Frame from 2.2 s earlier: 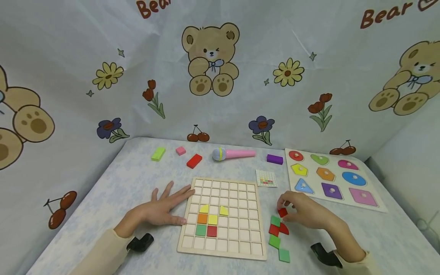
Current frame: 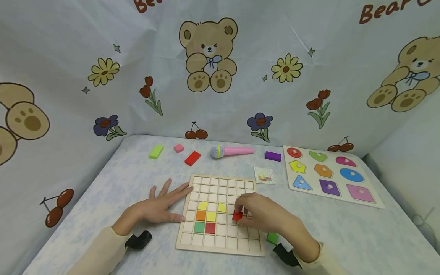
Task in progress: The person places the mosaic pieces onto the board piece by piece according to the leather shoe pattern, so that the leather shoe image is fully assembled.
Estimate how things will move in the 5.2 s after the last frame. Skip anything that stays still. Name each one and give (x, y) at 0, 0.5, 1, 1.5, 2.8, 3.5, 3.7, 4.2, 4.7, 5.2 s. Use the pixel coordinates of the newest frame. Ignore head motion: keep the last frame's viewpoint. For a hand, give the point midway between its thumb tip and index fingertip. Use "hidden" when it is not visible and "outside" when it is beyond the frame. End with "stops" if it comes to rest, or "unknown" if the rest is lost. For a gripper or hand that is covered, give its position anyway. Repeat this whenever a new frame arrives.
red square mosaic tile: (237, 217) (220, 228) stops
right hand: (239, 221) (223, 231) (222, 233) (222, 234) (272, 214) (274, 218) (274, 219) (275, 220) (276, 219) (272, 212)

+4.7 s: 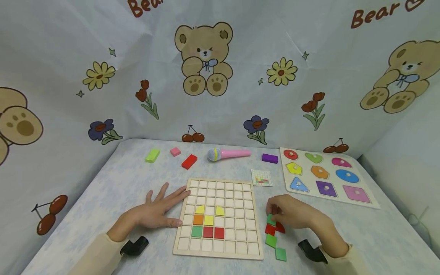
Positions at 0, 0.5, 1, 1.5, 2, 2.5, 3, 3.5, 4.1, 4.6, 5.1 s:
green square mosaic tile: (271, 219) (267, 215) (255, 213) (243, 215) (232, 222) (230, 232) stops
lime green square mosaic tile: (271, 241) (271, 241) (271, 241) (271, 241) (271, 241) (271, 241) (271, 241) (271, 241) (270, 240) (270, 239) (260, 230)
right hand: (273, 221) (270, 214) (256, 211) (243, 212) (233, 221) (230, 230) (231, 233) (241, 233) (272, 247) (274, 245) (262, 236)

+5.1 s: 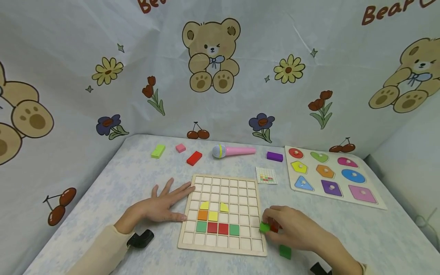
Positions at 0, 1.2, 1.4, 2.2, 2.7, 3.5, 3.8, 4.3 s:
lime green square mosaic tile: (265, 228) (245, 229) stops
green square mosaic tile: (285, 251) (285, 251) (285, 251) (286, 251) (282, 245) (235, 222) (226, 218) (222, 217)
right hand: (266, 233) (248, 235) (248, 238) (283, 257) (283, 253) (237, 225) (228, 222) (225, 220)

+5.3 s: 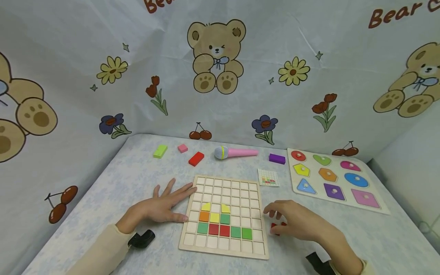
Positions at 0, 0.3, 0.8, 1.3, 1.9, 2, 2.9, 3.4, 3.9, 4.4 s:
red square mosaic tile: (274, 228) (274, 228) (275, 228) (265, 219) (236, 220) stops
red quarter-circle mosaic tile: (283, 225) (283, 225) (283, 225) hidden hidden hidden hidden (284, 225) (267, 219) hidden
right hand: (269, 226) (274, 229) (276, 231) (265, 224) (239, 223) (238, 223) (275, 226) (284, 230) (268, 224) unknown

